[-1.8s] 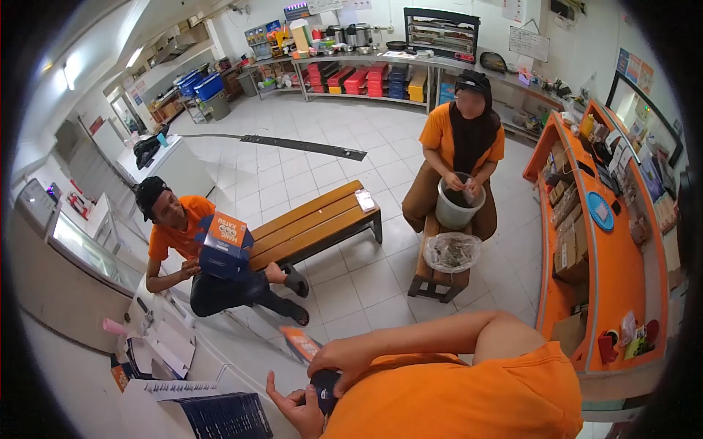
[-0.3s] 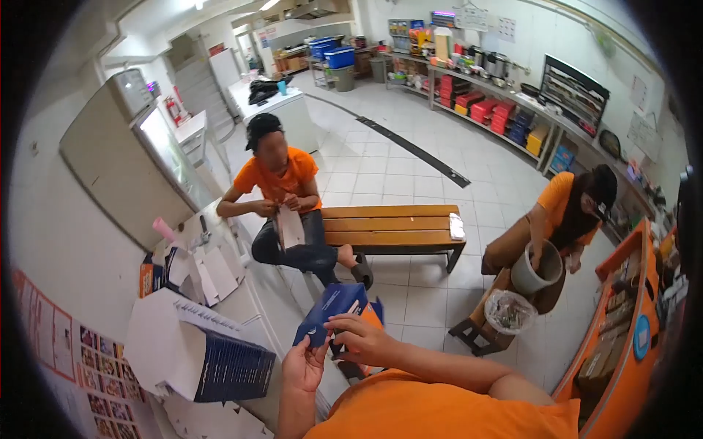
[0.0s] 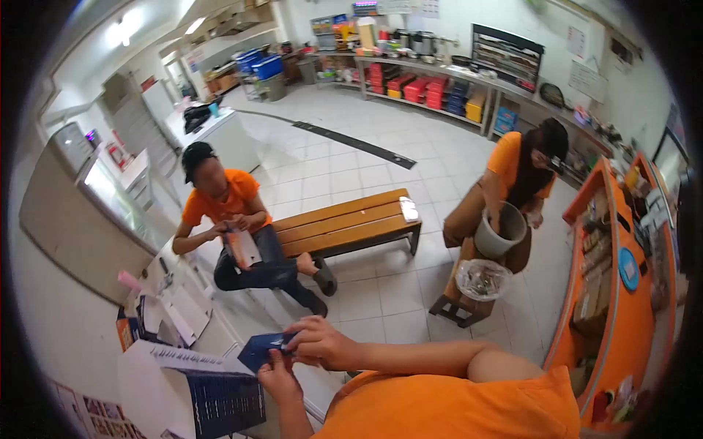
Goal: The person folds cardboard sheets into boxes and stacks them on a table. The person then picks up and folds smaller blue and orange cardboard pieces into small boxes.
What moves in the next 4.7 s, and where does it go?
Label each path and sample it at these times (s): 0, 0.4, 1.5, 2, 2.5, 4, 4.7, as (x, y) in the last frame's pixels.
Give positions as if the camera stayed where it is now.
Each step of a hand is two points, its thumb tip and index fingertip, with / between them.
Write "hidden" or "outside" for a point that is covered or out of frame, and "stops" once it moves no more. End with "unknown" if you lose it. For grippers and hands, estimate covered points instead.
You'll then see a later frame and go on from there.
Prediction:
blue and orange cardboard box: (267, 352) (288, 336) (303, 340) (311, 364) (314, 362) (316, 344) (288, 328)
left hand: (270, 345)/(280, 346) (305, 350)/(305, 354) (335, 362)/(302, 351) (332, 386)/(302, 362) (326, 384)/(291, 353) (336, 384)/(302, 352) (290, 398)/(255, 376)
right hand: (299, 355)/(295, 348) (307, 346)/(299, 323) (313, 338)/(310, 331) (325, 349)/(320, 342) (330, 354)/(321, 343) (346, 330)/(343, 324) (305, 334)/(304, 324)

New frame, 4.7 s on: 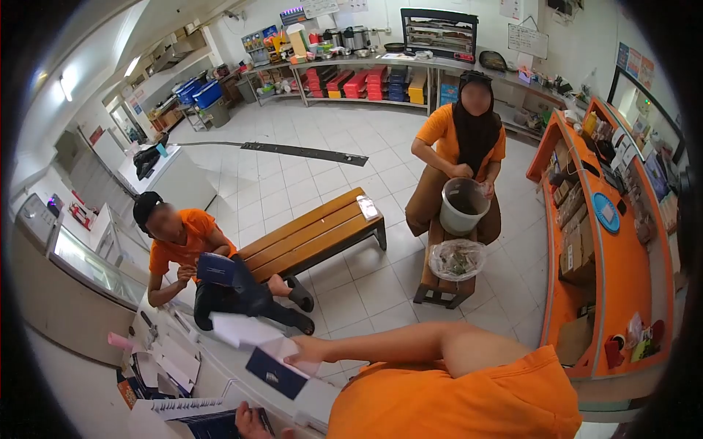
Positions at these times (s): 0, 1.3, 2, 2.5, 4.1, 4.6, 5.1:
blue and orange cardboard box: (269, 357) (463, 263) (336, 308) (162, 395) outside stops
left hand: (284, 426)/(246, 412) (293, 388)/(293, 381) (285, 412)/(275, 409) outside outside unknown
right hand: (287, 359)/(284, 349) (408, 283)/(393, 291) (349, 325)/(348, 330) (170, 404)/(162, 391) (160, 416)/(164, 404) unknown

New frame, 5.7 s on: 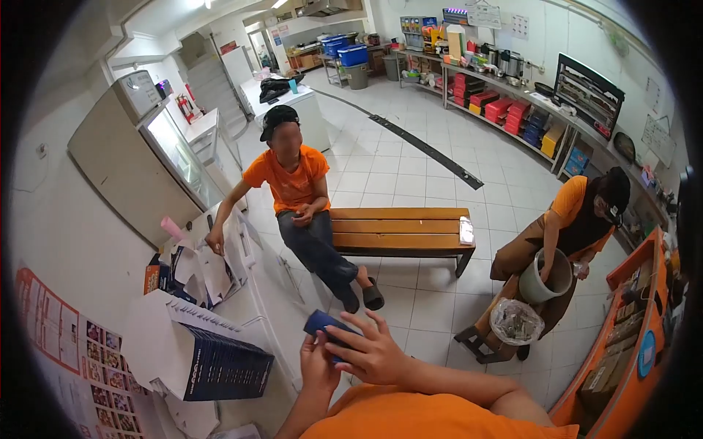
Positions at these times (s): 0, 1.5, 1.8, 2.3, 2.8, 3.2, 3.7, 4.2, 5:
blue and orange cardboard box: (327, 333) (353, 346) (360, 336) (325, 329) (340, 360) (347, 379) (332, 350) (305, 374) (160, 350)
left hand: (322, 331)/(328, 325) (321, 357)/(314, 349) (326, 348)/(327, 337) (314, 338)/(316, 328) (340, 375)/(342, 366) (351, 379)/(347, 362) (348, 383)/(317, 360) (310, 427)/(265, 410) (175, 388)/(163, 382)
right hand: (338, 358)/(329, 339) (386, 339)/(393, 327) (346, 369)/(349, 363) (338, 361)/(343, 361) (356, 369)/(356, 344) (367, 384)/(366, 375) (341, 345)/(341, 322) (294, 361)/(290, 354) (183, 320)/(178, 303)

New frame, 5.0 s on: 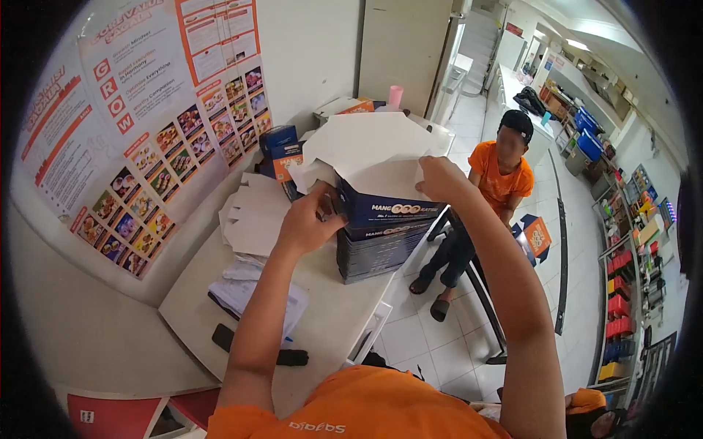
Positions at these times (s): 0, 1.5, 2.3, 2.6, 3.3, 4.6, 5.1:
blue and orange cardboard box: (255, 214) (265, 276) (474, 314) (495, 293) (502, 289) (512, 343) (531, 340)
left hand: (342, 214)/(333, 195) (291, 296)/(290, 291) (471, 306)/(465, 319) (474, 274)/(477, 275) (492, 313)/(495, 305) (476, 377)/(483, 373) (482, 376)/(490, 349)
right hand: (418, 183)/(426, 168) (476, 231)/(479, 231) (462, 342)/(482, 325) (499, 318)/(504, 315) (496, 325)/(524, 315) (533, 346)/(539, 342) (534, 351)/(539, 339)

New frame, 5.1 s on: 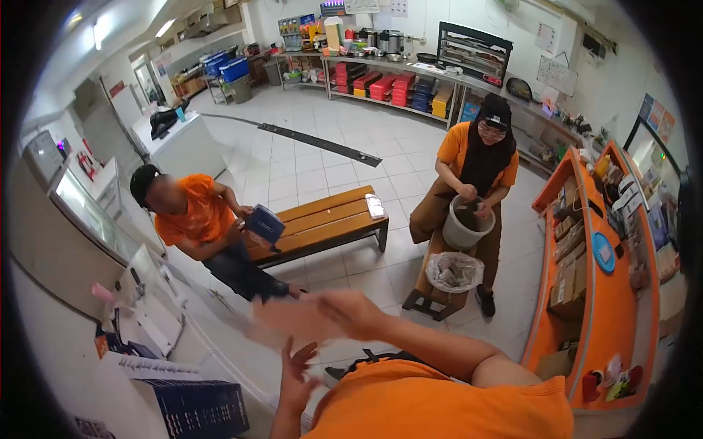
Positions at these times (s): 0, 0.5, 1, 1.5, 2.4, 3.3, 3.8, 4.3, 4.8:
blue and orange cardboard box: (297, 320) (273, 360) (263, 360) (263, 367) (271, 353) (307, 361) (301, 345) (281, 356) (92, 334)
left hand: (335, 371)/(311, 345) (279, 350)/(287, 347) (290, 350)/(286, 344) (281, 355)/(284, 348) (292, 348)/(299, 346) (308, 369)/(291, 351) (273, 370)/(250, 363) (300, 393)/(290, 392) outside
right hand: (321, 306)/(308, 295) (303, 355)/(287, 340) (302, 349)/(289, 337) (295, 358)/(278, 342) (303, 353)/(285, 343) (312, 355)/(309, 345) (323, 344)/(320, 336) (302, 330)/(298, 312) (113, 341)/(118, 348)

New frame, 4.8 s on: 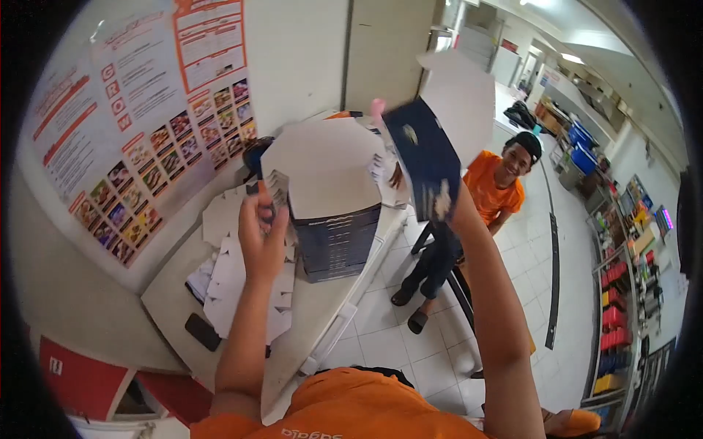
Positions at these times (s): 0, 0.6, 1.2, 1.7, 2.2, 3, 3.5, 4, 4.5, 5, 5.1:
blue and orange cardboard box: (437, 137) (327, 171) (324, 172) (342, 169) stops
blue and orange cardboard box: (250, 291) (250, 291) (250, 291) (271, 290) (338, 302) (474, 322) (464, 319) (416, 374) (417, 366) (423, 349) (420, 362)
left hand: (286, 209)/(270, 193) (282, 204)/(281, 186) (276, 227)/(269, 208) (280, 269)/(266, 253) (322, 309)/(325, 294) (471, 318)/(476, 316) (455, 333)/(461, 332) (412, 370)/(413, 365) (455, 357)/(462, 345) (594, 360)/(566, 419) (558, 393)/(536, 427)
right hand: (425, 159)/(409, 161) (370, 167)/(374, 161) (363, 174)/(368, 170) (381, 209)/(396, 205) (423, 373)/(431, 363) (456, 350)/(473, 348) (452, 350)/(464, 350) (435, 374)/(440, 371) (429, 376)/(432, 377) (420, 384)/(426, 383) (418, 389)/(426, 384)

